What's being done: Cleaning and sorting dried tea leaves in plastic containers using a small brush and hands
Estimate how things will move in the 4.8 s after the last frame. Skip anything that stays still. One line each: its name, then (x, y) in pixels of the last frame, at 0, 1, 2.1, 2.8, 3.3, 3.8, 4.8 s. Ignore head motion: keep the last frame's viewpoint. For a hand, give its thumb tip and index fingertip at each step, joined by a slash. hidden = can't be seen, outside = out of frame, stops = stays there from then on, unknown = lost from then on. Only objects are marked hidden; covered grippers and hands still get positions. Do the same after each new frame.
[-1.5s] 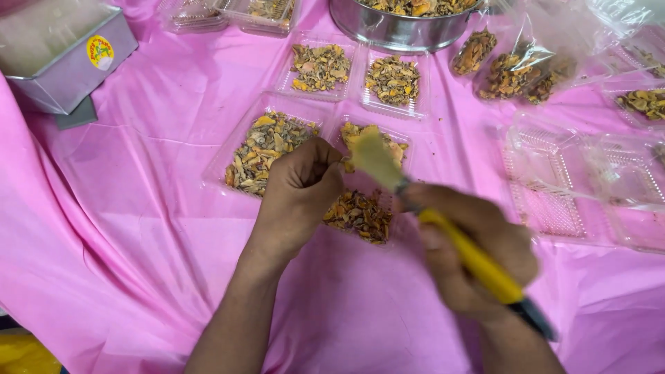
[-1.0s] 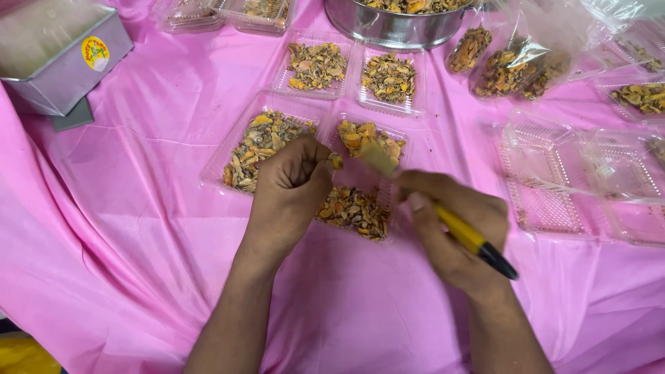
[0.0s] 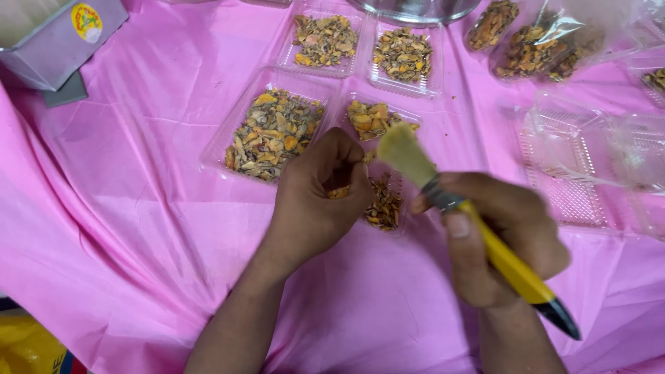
small brush with yellow and black handle: (470, 220) (423, 103) (396, 180) (439, 169) (506, 181) (436, 200) (496, 191)
thin orange dried leaf piece: hidden hidden hidden (379, 168) (356, 153) (343, 152) (357, 164)
left hand: (359, 175)/(349, 181) (330, 143)/(328, 151) (331, 152)/(331, 158) (359, 180)/(362, 186) (340, 167)/(333, 174) (335, 163)/(333, 172) (355, 171)/(343, 183)
right hand: (456, 211)/(448, 179) (398, 103)/(389, 98) (368, 191)/(360, 192) (394, 169)/(390, 163) (519, 165)/(466, 140) (418, 179)/(394, 168) (454, 180)/(457, 140)

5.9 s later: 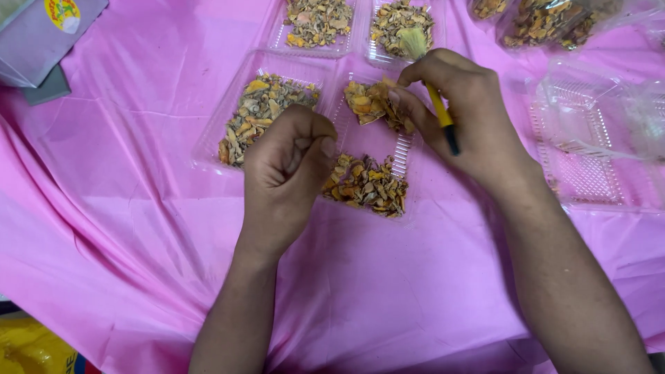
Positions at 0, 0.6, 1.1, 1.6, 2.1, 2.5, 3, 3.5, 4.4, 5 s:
small brush with yellow and black handle: (433, 96) (387, 187) (382, 155) (414, 152) (427, 186) (446, 155) (439, 164) (453, 210) (448, 184) (469, 213)
small orange dried leaf piece: hidden hidden hidden hidden hidden (391, 170) (376, 175) (345, 143) (379, 173) (349, 143)
left hand: (328, 142)/(331, 152) (326, 139)/(331, 150) (328, 144)/(331, 154) (345, 159)/(348, 158) (358, 159)/(361, 158) (375, 173)/(379, 176) (371, 186)/(373, 190) (338, 155)/(333, 163) (370, 178)/(379, 183) (339, 152)/(337, 160)
right hand: (392, 91)/(400, 86) (349, 208)/(329, 197) (347, 163)/(348, 168) (370, 165)/(369, 159) (394, 204)/(381, 205) (392, 178)/(395, 174) (381, 177)/(384, 167) (410, 187)/(414, 168) (390, 174)/(389, 167) (413, 191)/(402, 185)

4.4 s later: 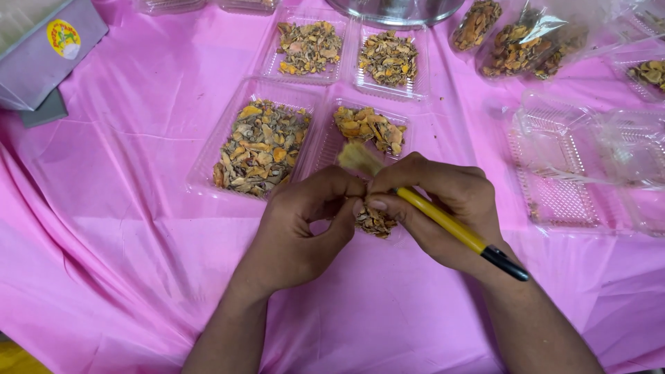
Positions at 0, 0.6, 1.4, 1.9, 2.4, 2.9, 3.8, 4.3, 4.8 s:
small brush with yellow and black handle: (428, 210) (448, 237) (413, 126) (394, 191) (398, 194) (405, 191) (413, 199) (427, 183) (428, 184)
small orange dried leaf piece: (365, 198) (336, 170) hidden hidden hidden hidden hidden hidden hidden
left hand: (356, 203)/(365, 208) (327, 178)/(325, 186) (312, 169)/(310, 169) (312, 172)/(311, 173) (317, 174)/(318, 176) (339, 189)/(339, 197) (340, 184)/(338, 192) (347, 195)/(343, 201) (357, 205)/(360, 200)
right hand: (375, 200)/(374, 193) (397, 216)/(386, 209) (380, 121)/(372, 118) (368, 205)/(372, 210) (363, 205)/(365, 207) (366, 208)/(368, 204) (427, 220)/(389, 213) (375, 192)/(370, 189) (364, 192)/(366, 197)

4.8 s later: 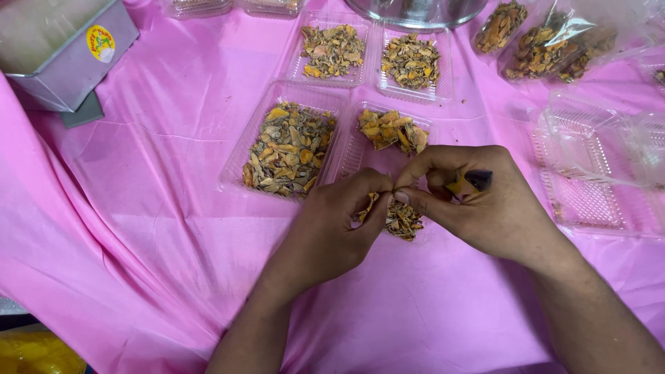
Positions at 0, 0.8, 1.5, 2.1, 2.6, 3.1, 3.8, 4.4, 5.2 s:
small brush with yellow and black handle: (462, 185) (452, 261) (476, 251) (428, 203) (423, 213) (447, 192) (437, 230) (489, 250) (459, 127)
yellow-orange dried leaf piece: (393, 193) (370, 180) (368, 178) (383, 198) (383, 199) (403, 183) (399, 187) (372, 180) hidden
left hand: (390, 205)/(394, 200) (362, 179)/(360, 192) (362, 181)/(358, 193) (376, 207)/(375, 214) (381, 202)/(382, 213) (400, 201)/(405, 202) (394, 202)/(402, 204) (368, 190)/(362, 199) (365, 185)/(362, 186)
right hand: (398, 193)/(399, 198) (424, 241)/(410, 222) (447, 220)/(428, 205) (399, 199)/(388, 191) (402, 205)/(389, 189) (414, 190)/(417, 183) (417, 212)/(409, 195) (463, 233)/(465, 205) (426, 130)/(422, 125)

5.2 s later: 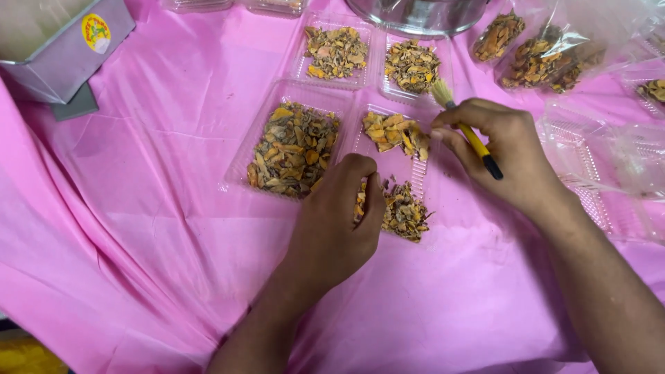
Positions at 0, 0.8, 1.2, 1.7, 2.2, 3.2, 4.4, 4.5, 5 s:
small brush with yellow and black handle: (467, 131) (463, 201) (459, 192) (456, 198) (449, 257) (452, 276) (452, 220) (454, 226) (499, 269)
small yellow-brown dried leaf piece: hidden hidden (416, 202) (396, 187) (385, 177) (384, 179) (410, 199) (405, 203) (389, 190)
left hand: (376, 185)/(374, 186) (381, 190)/(382, 183) (414, 218)/(417, 207) (385, 208)/(379, 217) (379, 182)/(378, 199) (379, 182)/(378, 197) (409, 204)/(415, 201) (408, 206)/(412, 208) (384, 191)/(382, 198)
right hand: (434, 133)/(429, 129) (425, 216)/(424, 216) (422, 206)/(422, 213) (423, 196)/(400, 183) (430, 252)/(426, 233) (435, 263)/(425, 258) (416, 208)/(422, 199) (436, 219)/(428, 201) (481, 264)/(478, 230)

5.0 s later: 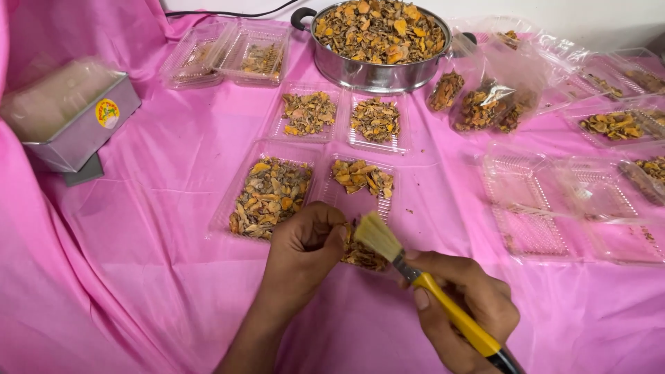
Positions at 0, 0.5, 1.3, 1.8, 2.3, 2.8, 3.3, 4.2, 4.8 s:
small brush with yellow and black handle: (434, 293) (391, 248) (399, 184) (371, 241) (389, 226) (398, 225) (397, 228) (399, 230) (441, 252)
left hand: (345, 231)/(341, 237) (357, 239)/(360, 237) (327, 217)/(328, 220) (327, 215)/(331, 215) (359, 240)/(357, 221) (352, 240)/(358, 229) (353, 236)/(357, 242) (356, 237)/(358, 236) (344, 224)/(347, 232)
right hand: (419, 290)/(415, 259) (369, 244)/(362, 224) (385, 190)/(359, 172) (355, 262)/(335, 264) (367, 236)/(354, 226) (371, 233)/(361, 222) (369, 238)/(358, 228) (367, 237)/(360, 230) (421, 251)/(422, 205)

